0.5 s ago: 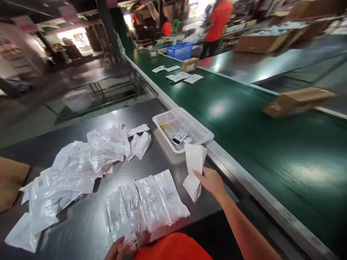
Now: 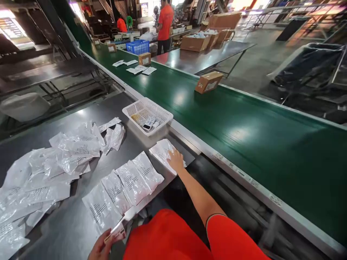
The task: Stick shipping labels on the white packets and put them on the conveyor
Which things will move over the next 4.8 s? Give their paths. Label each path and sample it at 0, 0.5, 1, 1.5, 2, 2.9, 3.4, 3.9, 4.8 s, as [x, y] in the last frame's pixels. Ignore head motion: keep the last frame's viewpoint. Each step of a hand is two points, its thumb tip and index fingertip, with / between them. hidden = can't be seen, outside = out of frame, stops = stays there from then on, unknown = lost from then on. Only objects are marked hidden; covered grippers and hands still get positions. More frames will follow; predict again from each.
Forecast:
stack of shipping labels: hidden [141, 224] [159, 201] [164, 192] [168, 175] [195, 181] [167, 178] [169, 176] [169, 191]
white plastic packet: [171, 153] [178, 145] [174, 153] [175, 155] [172, 152] [172, 152] [176, 152] stops
right hand: [168, 160]/[168, 152] [177, 157]/[175, 148] [166, 167]/[163, 157] [167, 155]/[164, 148] [168, 166]/[162, 162] [167, 145]/[167, 141] [174, 158]/[171, 152] [168, 169]/[167, 170] [152, 165]/[148, 157]

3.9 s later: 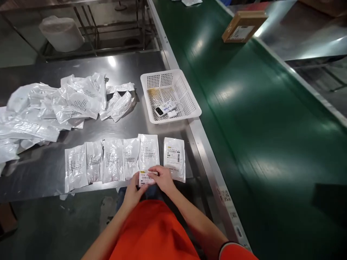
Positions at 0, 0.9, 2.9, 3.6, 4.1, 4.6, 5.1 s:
stack of shipping labels: [146, 178] [139, 191] hidden [107, 190] [99, 185] [104, 195] [82, 192]
white plastic packet: [112, 160] [112, 160] [112, 160] [112, 160] [112, 160] [112, 160] [119, 158]
white plastic packet: [149, 152] [148, 152] [157, 154] stops
printed shipping label: hidden [149, 152] [156, 153] stops
left hand: [148, 183]/[144, 174] [140, 204]/[144, 203] unknown
right hand: [148, 172]/[148, 171] [140, 153]/[141, 144] [134, 144]/[135, 146] [123, 160]/[121, 157] [100, 177]/[101, 177] [112, 150]/[115, 143] [112, 158]/[113, 150]

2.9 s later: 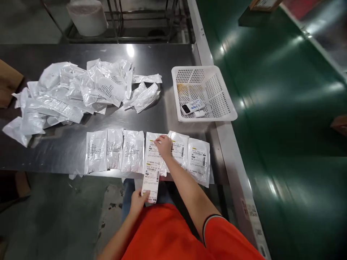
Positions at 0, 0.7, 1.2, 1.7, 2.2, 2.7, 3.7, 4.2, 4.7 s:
stack of shipping labels: hidden [128, 180] [121, 173] [122, 184] [103, 177] [90, 181] [109, 172] [103, 175] [97, 178]
white plastic packet: [114, 149] [114, 149] [114, 149] [114, 149] [114, 149] [123, 149] stops
white plastic packet: [133, 152] [133, 152] [133, 152] [133, 152] [139, 150] stops
right hand: [155, 139]/[156, 141] [145, 153]/[142, 150] [124, 166]/[124, 166] [131, 141]/[135, 135] [130, 149]/[132, 141] [119, 160]/[121, 148] [111, 160]/[111, 162] [119, 143]/[123, 136] [117, 158]/[119, 147]

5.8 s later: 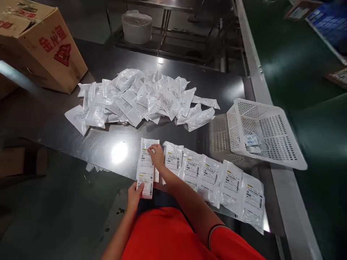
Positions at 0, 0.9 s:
right hand: [149, 149]/[148, 151] [145, 165]/[153, 160]

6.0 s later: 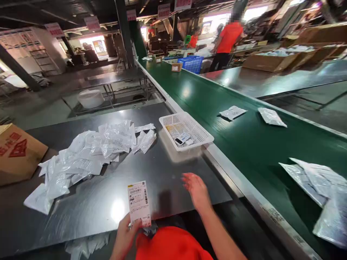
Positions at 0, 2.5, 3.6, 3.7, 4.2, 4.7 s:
stack of shipping labels: [139, 204] [106, 225] [124, 204] [122, 206] [114, 212] [133, 207]
white plastic packet: hidden [146, 174] [124, 185] [124, 184] [129, 187] [126, 183]
white plastic packet: hidden [149, 173] [142, 174] [142, 174] [142, 174] [147, 178]
left hand: [141, 217]/[142, 212] [102, 221]/[104, 224] [120, 199]/[118, 210] [118, 200]/[115, 211] [110, 210]/[112, 218] [132, 197]/[133, 201]
right hand: [193, 174]/[186, 173] [152, 186]/[150, 193] [119, 204]/[116, 194] [116, 200]/[115, 189] [123, 190]/[121, 179] [147, 182]/[144, 174]

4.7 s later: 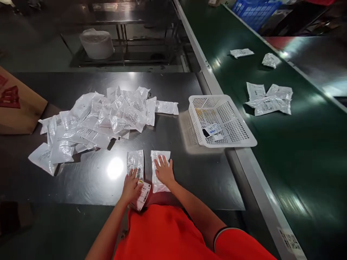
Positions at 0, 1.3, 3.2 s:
stack of shipping labels: [141, 195] [150, 193] hidden
white plastic packet: [136, 168] [130, 173] [130, 173]
white plastic packet: [161, 170] [149, 167] [149, 167]
left hand: [141, 184]/[141, 188] [151, 185]/[150, 188] unknown
right hand: [157, 170]/[155, 160] [169, 183]/[164, 180] [183, 168]/[186, 160]

